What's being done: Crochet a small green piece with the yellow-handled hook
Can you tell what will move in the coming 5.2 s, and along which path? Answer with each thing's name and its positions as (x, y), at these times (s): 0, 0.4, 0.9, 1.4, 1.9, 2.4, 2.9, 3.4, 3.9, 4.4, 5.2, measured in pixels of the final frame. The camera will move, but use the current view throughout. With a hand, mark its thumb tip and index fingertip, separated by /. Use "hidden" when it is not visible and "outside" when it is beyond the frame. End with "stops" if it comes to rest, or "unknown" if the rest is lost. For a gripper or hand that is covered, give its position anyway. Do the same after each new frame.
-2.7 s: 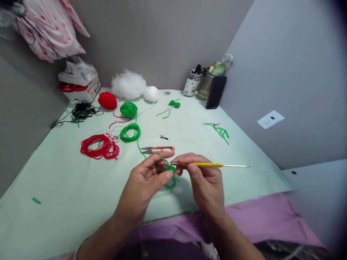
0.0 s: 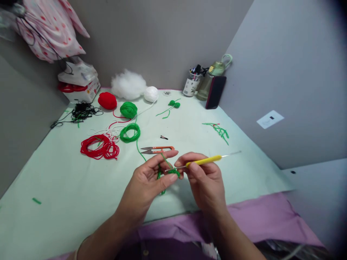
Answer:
yellow-handled crochet hook: (203, 162) (207, 166) (208, 178) (216, 174) (210, 166) (206, 158) (218, 177) (216, 194) (215, 198) (190, 212) (214, 179)
small green crochet piece: (173, 173) (173, 172) (172, 170) (167, 167) (172, 170) (172, 171) (171, 172) (169, 171) (169, 171) (172, 171) (169, 173)
left hand: (179, 171)/(177, 152) (175, 166)/(167, 144) (176, 166)/(166, 144) (171, 161)/(172, 149) (173, 163)/(171, 150) (173, 169)/(172, 153) (172, 169)/(172, 154) (169, 168)/(167, 166) (171, 167)/(165, 171) (176, 167)/(174, 150) (172, 167)/(170, 150)
right hand: (191, 163)/(184, 159) (188, 166)/(183, 160) (183, 168)/(177, 162) (188, 168)/(180, 165) (189, 164)/(181, 164) (192, 157)/(184, 163) (191, 173)/(181, 175) (187, 181)/(174, 182) (184, 182)/(171, 182) (174, 182)/(163, 177) (191, 173)/(182, 173)

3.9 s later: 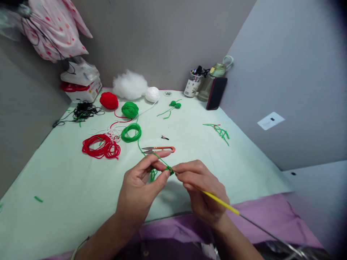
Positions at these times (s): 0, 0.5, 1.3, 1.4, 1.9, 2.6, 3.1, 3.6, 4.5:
yellow-handled crochet hook: (215, 198) (190, 211) (214, 179) (216, 170) (202, 193) (206, 168) (204, 165) (208, 160) (210, 174)
left hand: (172, 167)/(166, 171) (177, 167)/(175, 150) (173, 167)/(171, 150) (172, 168)/(172, 152) (175, 163)/(172, 149) (179, 169)/(175, 149) (181, 173)/(178, 157) (173, 169)/(173, 157) (178, 169)/(176, 153)
right hand: (185, 182)/(172, 182) (175, 182)/(165, 176) (191, 173)/(183, 173) (197, 169)/(189, 170) (177, 173)/(169, 169) (186, 165)/(180, 166) (188, 164)/(182, 167) (194, 161)/(186, 167) (186, 167)/(178, 167)

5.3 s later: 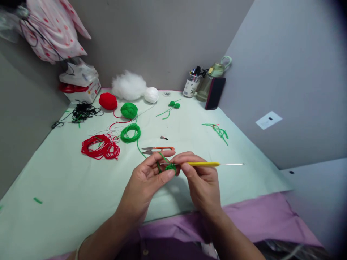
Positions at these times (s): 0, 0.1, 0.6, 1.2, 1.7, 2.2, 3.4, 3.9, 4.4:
yellow-handled crochet hook: (201, 164) (202, 164) (202, 157) (209, 158) (257, 151) (262, 153) (189, 121) (179, 129) (172, 132)
small green crochet piece: (172, 168) (173, 169) (166, 174) (176, 164) (179, 151) (180, 153) (166, 123) (159, 131) (156, 127)
left hand: (177, 166)/(175, 154) (177, 166)/(175, 154) (171, 170)/(175, 151) (180, 163)/(171, 141) (185, 140)/(181, 141) (186, 143)/(179, 144) (169, 121)/(162, 120) (160, 132)/(153, 140) (154, 121)/(153, 129)
right hand: (182, 163)/(175, 165) (183, 162)/(175, 163) (192, 157)/(186, 162) (188, 156)/(181, 156) (214, 147)/(204, 145) (220, 147)/(211, 147) (166, 117)/(167, 119) (157, 128)/(165, 128) (157, 128)/(161, 131)

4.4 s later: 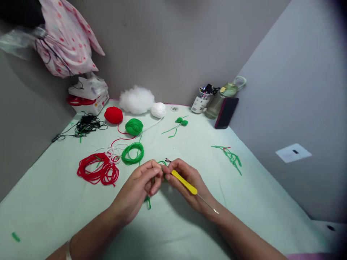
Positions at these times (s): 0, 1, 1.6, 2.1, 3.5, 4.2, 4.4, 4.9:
yellow-handled crochet hook: (184, 182) (181, 209) (181, 209) (183, 218) (188, 212) (157, 224) (159, 226) (144, 222)
small green crochet piece: (164, 173) (159, 202) (160, 202) (161, 201) (166, 205) (164, 195) (166, 194) (164, 191)
left hand: (162, 166)/(160, 177) (148, 180)/(145, 194) (148, 181)/(142, 190) (158, 189)/(152, 203) (161, 195)/(149, 209) (175, 201)/(159, 195) (176, 205)/(159, 194) (168, 193)/(153, 194)
right hand: (165, 175)/(169, 176) (154, 211)/(165, 199) (159, 207)/(165, 199) (157, 216)/(168, 207) (169, 211)/(172, 205) (167, 198)/(164, 188) (163, 203)/(167, 188) (169, 198)/(172, 198)

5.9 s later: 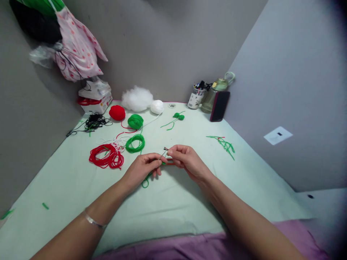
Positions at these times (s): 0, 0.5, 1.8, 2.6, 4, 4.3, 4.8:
yellow-handled crochet hook: (153, 167) (145, 171) (150, 174) (150, 178) (155, 179) stops
left hand: (165, 163)/(165, 164) (160, 156)/(156, 158) (162, 156)/(155, 156) (164, 157)/(157, 159) stops
right hand: (166, 151)/(171, 158) (164, 158)/(158, 162) (162, 157)/(160, 161) (161, 157)/(161, 159) (164, 159)/(159, 162) (163, 158)/(159, 161) (163, 156)/(163, 160)

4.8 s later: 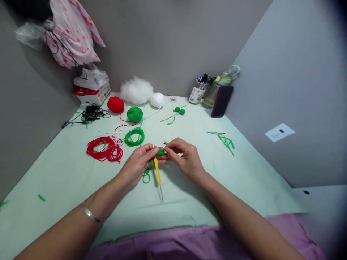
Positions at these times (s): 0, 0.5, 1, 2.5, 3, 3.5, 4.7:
yellow-handled crochet hook: (158, 171) (152, 172) (150, 170) (142, 164) (141, 168) (143, 170) (135, 174)
small green crochet piece: (161, 152) (161, 154) (159, 152) (147, 142) (150, 144) (150, 145) (146, 146)
orange thread snips: hidden hidden hidden (162, 152) (163, 147) (167, 142) (161, 148)
left hand: (165, 148)/(160, 153) (165, 152)/(158, 151) (160, 152)/(158, 150) (150, 142)/(143, 143) (154, 144)/(145, 146) (153, 145)/(144, 146) (151, 146)/(141, 149)
right hand: (165, 149)/(165, 153) (165, 151)/(166, 154) (163, 152)/(165, 154) (170, 152)/(163, 153) (162, 148)/(164, 157) (164, 148)/(162, 142) (156, 150)/(156, 153)

